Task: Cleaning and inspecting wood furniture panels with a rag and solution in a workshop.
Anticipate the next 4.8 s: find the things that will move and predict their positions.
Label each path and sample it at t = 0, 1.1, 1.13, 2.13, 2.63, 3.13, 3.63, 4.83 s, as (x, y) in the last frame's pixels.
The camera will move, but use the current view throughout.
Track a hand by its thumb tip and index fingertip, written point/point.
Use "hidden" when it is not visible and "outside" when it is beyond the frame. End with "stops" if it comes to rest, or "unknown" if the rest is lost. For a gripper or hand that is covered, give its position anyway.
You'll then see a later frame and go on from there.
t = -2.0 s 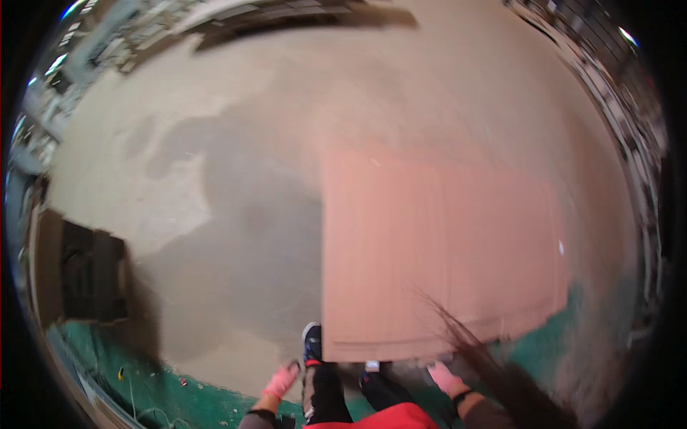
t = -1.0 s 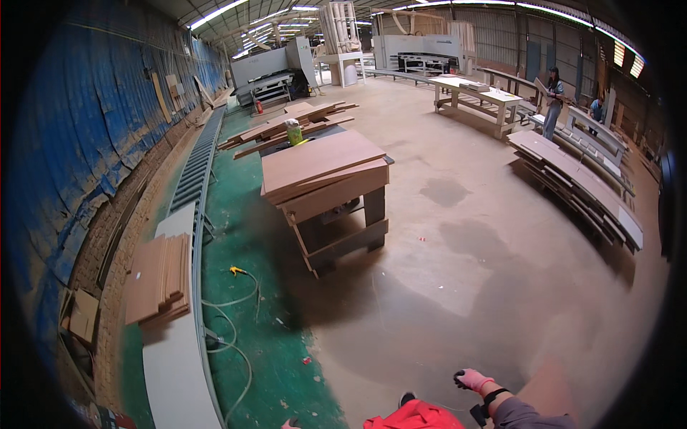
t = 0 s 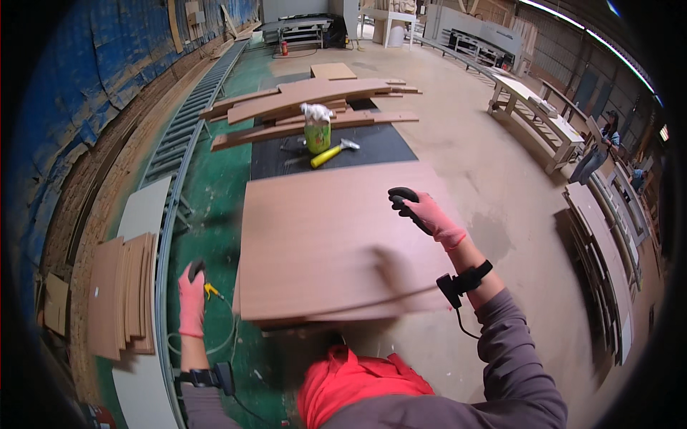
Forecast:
green plastic bottle with yellow cap: (318, 134) (322, 135) (323, 132) (347, 145) (354, 153) (344, 143) (355, 144) (355, 144)
off-white rag: (316, 112) (332, 108) (342, 107) (387, 175) (393, 172) (368, 187) (416, 161) (390, 165)
left hand: (200, 272)/(201, 260) (328, 141)/(322, 133) (328, 141)/(320, 132) (343, 163)/(359, 151) (344, 168)/(356, 150) (340, 149)/(336, 139) (338, 153)/(331, 142) (252, 326)/(234, 309)
right hand: (400, 199)/(391, 192) (336, 119)/(338, 114) (342, 121)/(344, 114) (399, 175)/(386, 171) (406, 170)/(390, 164) (371, 203)/(373, 185) (406, 168)/(415, 158) (379, 179)/(387, 166)

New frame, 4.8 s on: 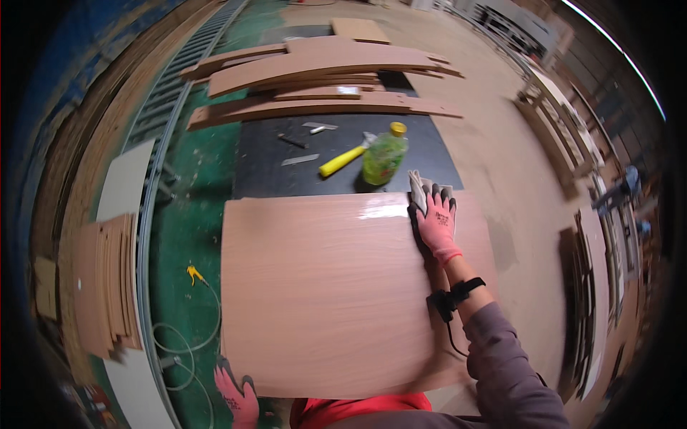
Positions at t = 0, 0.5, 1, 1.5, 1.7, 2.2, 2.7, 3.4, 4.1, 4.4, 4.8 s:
off-white rag: (426, 193) (217, 247) (235, 215) (289, 394) (292, 388) (431, 324) (454, 335) (314, 319) (373, 323) (433, 235) (477, 195)
wood panel with groove and white label: (341, 292) (341, 292) (341, 292) (341, 292) (341, 292) (341, 292) (341, 292) (341, 292) (341, 292) (351, 293) (350, 274)
left hand: (242, 385)/(221, 369) (247, 386)/(222, 374) (228, 416)/(214, 410) (198, 402)/(184, 395) (186, 375)/(174, 362) (227, 284)/(215, 265) (211, 267)/(208, 256) (215, 197)/(219, 201) (214, 198)/(222, 202) (202, 216)/(209, 221) (171, 213)/(176, 223)
right hand: (410, 213)/(423, 194) (224, 265)/(211, 246) (245, 252)/(239, 227) (317, 412)/(293, 405) (313, 415)/(288, 401) (417, 347)/(428, 333) (442, 363)/(449, 345) (325, 346)/(315, 327) (376, 348)/(376, 328) (422, 257)/(429, 229) (473, 193)/(466, 191)

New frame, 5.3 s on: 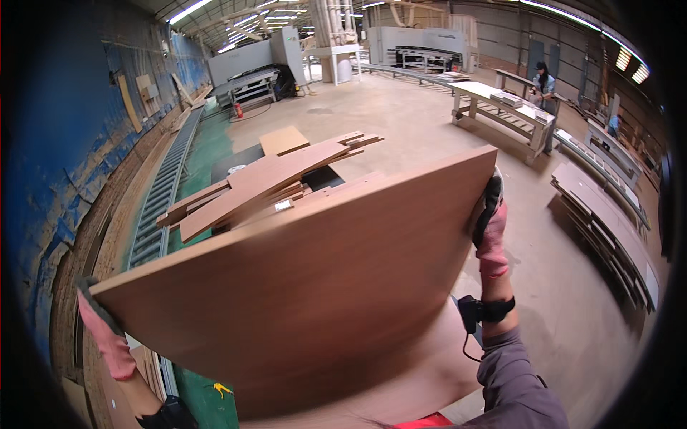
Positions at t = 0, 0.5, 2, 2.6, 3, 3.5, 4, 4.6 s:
off-white rag: (492, 193) (556, 266) (448, 371) (336, 285) (215, 340) (334, 281) outside outside
wood panel with groove and white label: (322, 300) (367, 362) (352, 363) stops
left hand: (82, 289)/(94, 283) outside/(132, 418) (218, 424)/(214, 417) (234, 419)/(229, 419) (237, 428)/(230, 423) outside outside outside
right hand: (488, 184)/(475, 177) (572, 275)/(558, 264) (438, 388)/(454, 361) (328, 298)/(336, 283) (217, 352)/(214, 341) (330, 296)/(337, 286) outside outside

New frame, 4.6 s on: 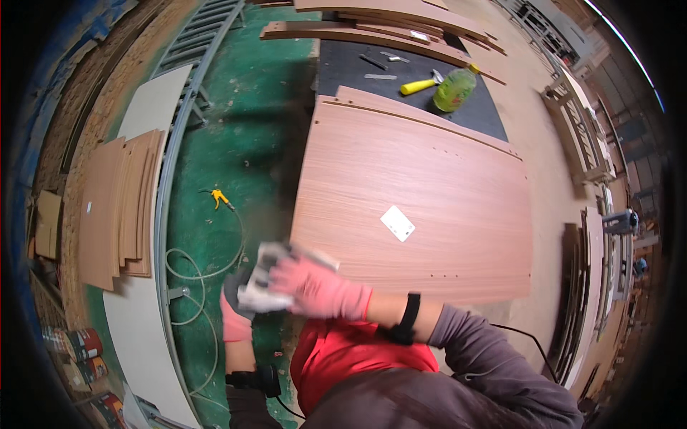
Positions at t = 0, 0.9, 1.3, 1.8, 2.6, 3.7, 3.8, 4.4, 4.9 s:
off-white rag: (272, 279) (412, 249) (520, 259) (485, 317) (445, 395) outside outside outside outside
wood panel with groove and white label: (419, 209) (417, 206) (429, 204) (419, 228) (444, 291) outside outside outside outside
left hand: (231, 272)/(246, 263) (295, 177)/(286, 174) (287, 177)/(284, 174) (288, 156)/(283, 151) (499, 204)/(504, 194) outside outside outside outside
right hand: (297, 297)/(279, 276) (411, 270)/(416, 243) (510, 268)/(523, 262) (480, 330)/(490, 323) (439, 397)/(438, 393) outside outside outside outside

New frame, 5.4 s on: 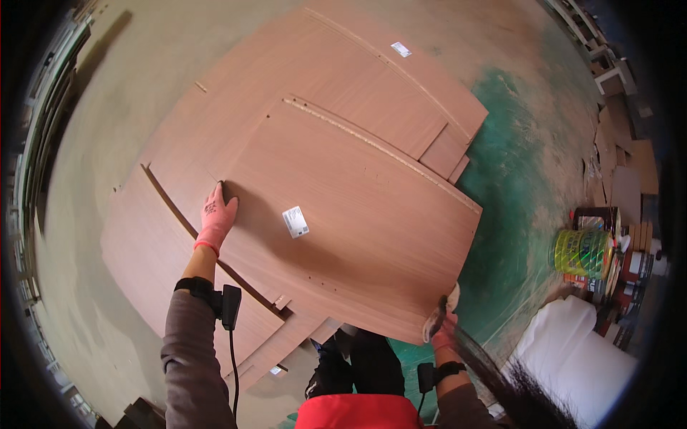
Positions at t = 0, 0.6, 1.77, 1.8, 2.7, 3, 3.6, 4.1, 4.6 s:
off-white rag: (447, 307) (365, 321) (347, 307) (347, 306) (402, 304) (441, 311) outside (184, 413) outside
wood panel with groove and white label: (346, 217) (281, 191) (265, 186) (266, 185) (266, 173) (266, 173) (266, 173) hidden hidden
left hand: (236, 200)/(222, 184) (283, 237)/(266, 214) (247, 229)/(226, 210) (248, 230)/(227, 211) (278, 379)/(269, 369) outside outside outside outside
right hand: (445, 300)/(438, 306) (377, 297)/(375, 300) (339, 296)/(346, 296) (340, 295)/(346, 295) (395, 305)/(399, 306) (433, 312)/(438, 308) outside (175, 414)/(179, 411) outside

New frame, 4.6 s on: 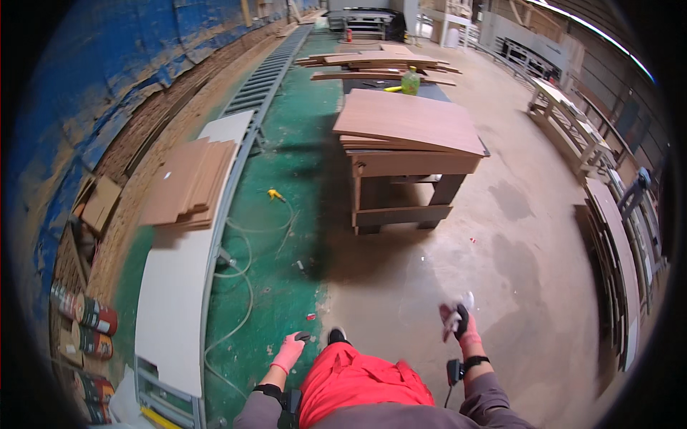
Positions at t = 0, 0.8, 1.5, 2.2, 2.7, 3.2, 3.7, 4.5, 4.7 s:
off-white rag: (455, 317) (377, 140) (469, 153) (461, 151) (442, 111) (348, 98) (339, 143) (469, 130) (471, 135)
left hand: (298, 343)/(304, 336) (317, 165)/(320, 166) (335, 126)/(331, 130) (333, 129)/(328, 135) (332, 134)/(327, 140) (335, 142)/(333, 147) (305, 142)/(311, 143) (337, 115)/(336, 115) (332, 100)/(327, 105)
right hand: (457, 307)/(451, 307) (376, 146)/(381, 136) (460, 163)/(467, 152) (458, 158)/(462, 149) (437, 115)/(443, 110) (350, 103)/(351, 96) (346, 150)/(335, 141) (469, 132)/(475, 135) (470, 137)/(473, 140)

